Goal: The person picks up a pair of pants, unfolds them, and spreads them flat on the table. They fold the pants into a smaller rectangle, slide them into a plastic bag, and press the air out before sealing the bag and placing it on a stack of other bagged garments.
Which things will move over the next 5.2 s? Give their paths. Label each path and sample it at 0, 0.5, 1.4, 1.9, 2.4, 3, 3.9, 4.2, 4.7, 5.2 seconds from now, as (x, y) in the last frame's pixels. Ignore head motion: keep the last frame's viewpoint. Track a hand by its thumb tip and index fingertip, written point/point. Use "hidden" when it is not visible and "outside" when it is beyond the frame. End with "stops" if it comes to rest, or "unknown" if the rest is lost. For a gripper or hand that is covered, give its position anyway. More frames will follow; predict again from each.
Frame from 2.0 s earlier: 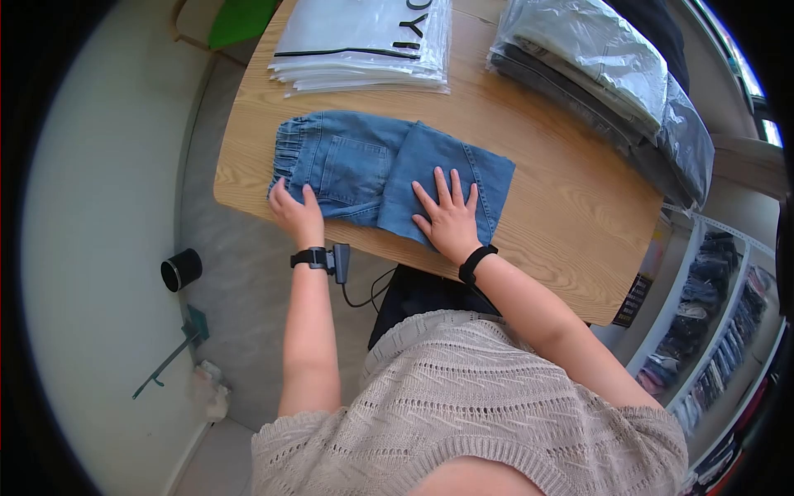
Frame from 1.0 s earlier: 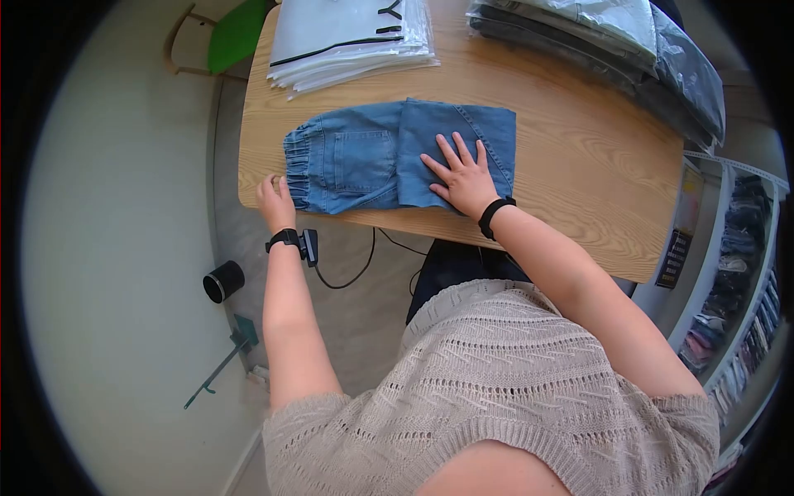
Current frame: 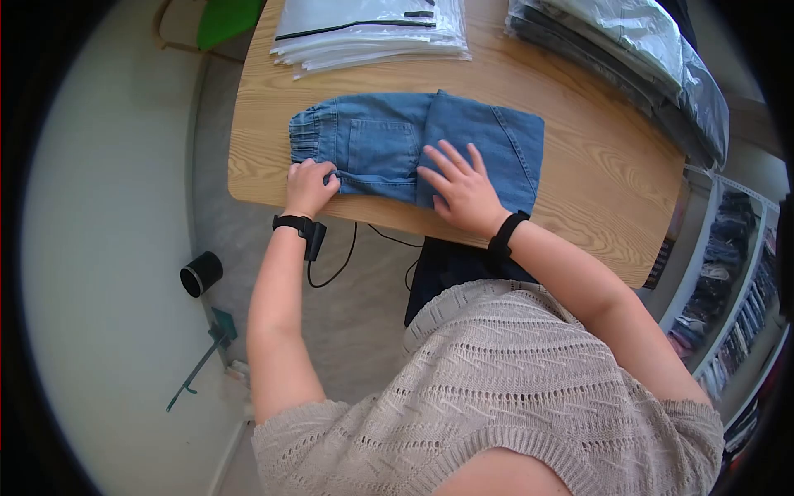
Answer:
blue denim jeans: (417, 146) (415, 142) (415, 148) (479, 141) (496, 160) (506, 156) (529, 179) (534, 183) (601, 234) (615, 270)
clear DUOYI zip bag: (366, 17) (366, 17) (366, 17) (366, 17) (366, 17) (366, 17) outside outside (486, 82) (496, 151)
left hand: (332, 175)/(332, 173) (331, 173)/(330, 171) (325, 163)/(318, 168) (454, 177)/(444, 165) (505, 229)/(513, 201) unknown
right hand: (441, 197)/(424, 171) (418, 194)/(401, 189) (447, 203)/(428, 175) (462, 199)/(448, 178) (523, 173)/(530, 163) (550, 164)/(534, 159) (561, 202)/(554, 195) (565, 208)/(560, 199) (624, 269)/(622, 256) (636, 300)/(635, 288)

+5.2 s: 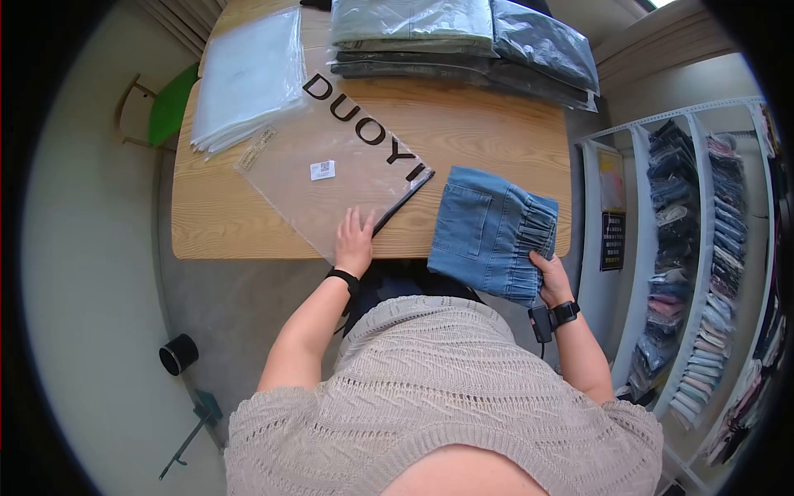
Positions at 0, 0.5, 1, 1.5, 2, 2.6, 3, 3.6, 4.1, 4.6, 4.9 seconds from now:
blue denim jeans: (491, 234) (424, 254) (420, 255) (410, 241) (420, 239) (422, 237) (407, 234) (390, 220) (381, 222) stops
clear DUOYI zip bag: (333, 171) (332, 171) (324, 172) (323, 169) (322, 165) (329, 161) (323, 158) (313, 158) (310, 164) (304, 170) (301, 168)
left hand: (363, 237)/(370, 212) (347, 227)/(346, 216) (350, 224)/(349, 211) (358, 222)/(368, 200) (393, 185)/(399, 181) (408, 186)/(412, 183) (387, 184)/(390, 177) (366, 234)/(363, 220) (378, 294)/(377, 291) (405, 264)/(393, 244) (400, 248)/(383, 234)
right hand: (530, 254)/(527, 243) (468, 243)/(459, 236) (455, 241)/(445, 232) (434, 229)/(428, 209) (434, 227)/(429, 195) (428, 217)/(425, 193) (415, 218)/(408, 190) (441, 220)/(460, 200) (420, 229)/(411, 232) (421, 216)/(405, 224) (421, 220)/(405, 228)

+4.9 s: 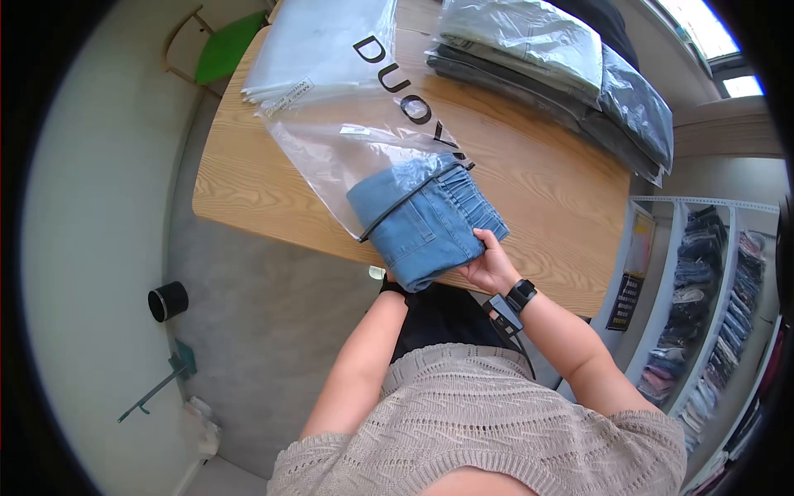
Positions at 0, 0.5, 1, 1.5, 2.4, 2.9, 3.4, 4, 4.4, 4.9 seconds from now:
blue denim jeans: (427, 221) (382, 167) (406, 161) (375, 119) (376, 115) (389, 143) (398, 156) (523, 199) (501, 187) (502, 191)
clear DUOYI zip bag: (362, 136) (363, 138) (392, 148) (387, 136) (388, 152) (398, 187) (407, 208) (524, 234) (489, 225) (489, 232)
left hand: (437, 252)/(424, 232) (429, 240)/(411, 222) (421, 271)/(415, 241) (413, 267)/(413, 236) (325, 239)/(327, 249) (327, 245)/(326, 255) (309, 206)/(310, 223) (418, 138)/(414, 163) (424, 214)/(413, 228) (411, 240)/(436, 227)
right hand: (474, 229)/(455, 232) (425, 180)/(411, 183) (451, 182)/(432, 183) (414, 134)/(401, 136) (496, 173)/(490, 188) (478, 232)/(482, 239) (492, 196)/(482, 206) (626, 230)/(612, 234) (538, 264)/(526, 266) (533, 280)/(533, 260)

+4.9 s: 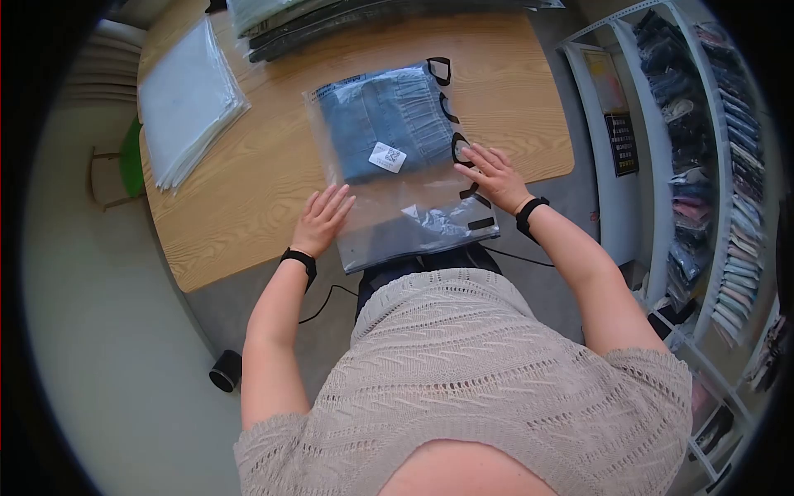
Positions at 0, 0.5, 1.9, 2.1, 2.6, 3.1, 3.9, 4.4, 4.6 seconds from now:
blue denim jeans: (386, 124) (385, 132) (376, 113) (377, 112) (373, 110) (376, 111) (379, 126) (384, 142) (381, 147)
clear DUOYI zip bag: (399, 167) (390, 137) (381, 114) (380, 113) (379, 113) (381, 113) (383, 128) (386, 143) (385, 148)
left hand: (340, 218)/(349, 195) (323, 181)/(334, 197) (387, 146)/(384, 110) (387, 147)/(384, 112) (389, 150)/(386, 116) (388, 150)/(385, 115) (317, 175)/(297, 163) (324, 184)/(331, 192) (325, 189)/(332, 197)
right hand: (477, 182)/(461, 164) (471, 155)/(471, 165) (400, 134)/(385, 116) (399, 134)/(385, 117) (400, 137)/(386, 120) (400, 137)/(386, 120) (470, 143)/(475, 136) (469, 143)/(469, 150) (467, 149)/(471, 150)

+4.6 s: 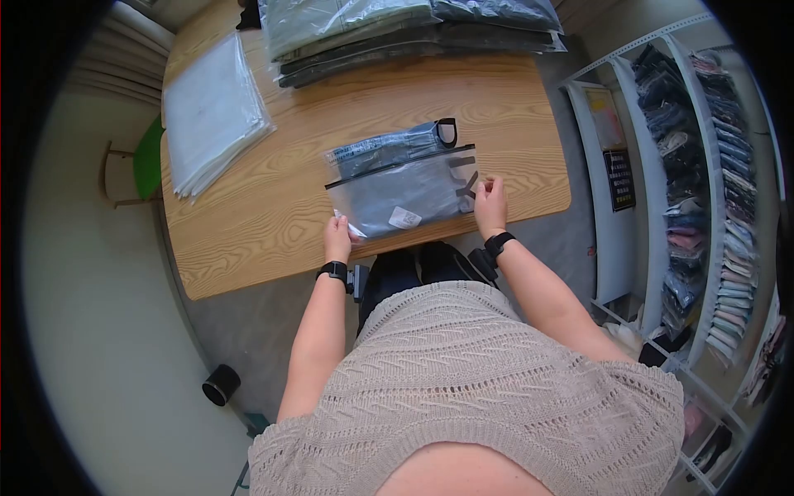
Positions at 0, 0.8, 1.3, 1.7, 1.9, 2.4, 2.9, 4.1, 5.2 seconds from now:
left hand: (342, 215)/(348, 223) (400, 168)/(391, 138) (399, 171)/(393, 142) unknown
right hand: (474, 186)/(478, 187) (403, 173)/(400, 143) (406, 168)/(400, 139) (406, 169)/(400, 140) (406, 169)/(400, 140) (428, 150)/(430, 122) (467, 146)/(466, 149) (461, 140)/(461, 143) (463, 195)/(453, 170)

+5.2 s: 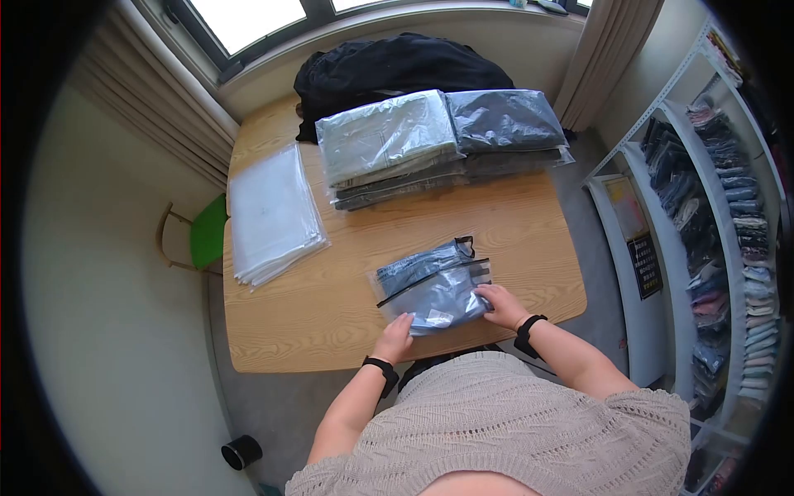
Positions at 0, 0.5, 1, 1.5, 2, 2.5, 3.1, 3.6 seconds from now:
blue denim jeans: (432, 288) (422, 288) (417, 273) (431, 295) (430, 292) (509, 181) (497, 112) (495, 112)
clear DUOYI zip bag: (432, 289) (422, 283) (415, 270) (428, 295) (428, 292) (504, 180) (494, 112) (493, 112)
left hand: (407, 334)/(409, 313) (364, 290)/(368, 281) (378, 302)/(373, 291) (386, 306)/(382, 305) (392, 317)/(386, 307) (466, 224)/(450, 191) (407, 196)/(400, 191) (360, 255)/(361, 258)
right hand: (485, 312)/(476, 291) (473, 297)/(473, 268) (460, 274)/(460, 264) (479, 280)/(482, 284) (469, 294)/(470, 285) (560, 185)/(557, 179) (536, 107)/(534, 105) (530, 107)/(537, 97)

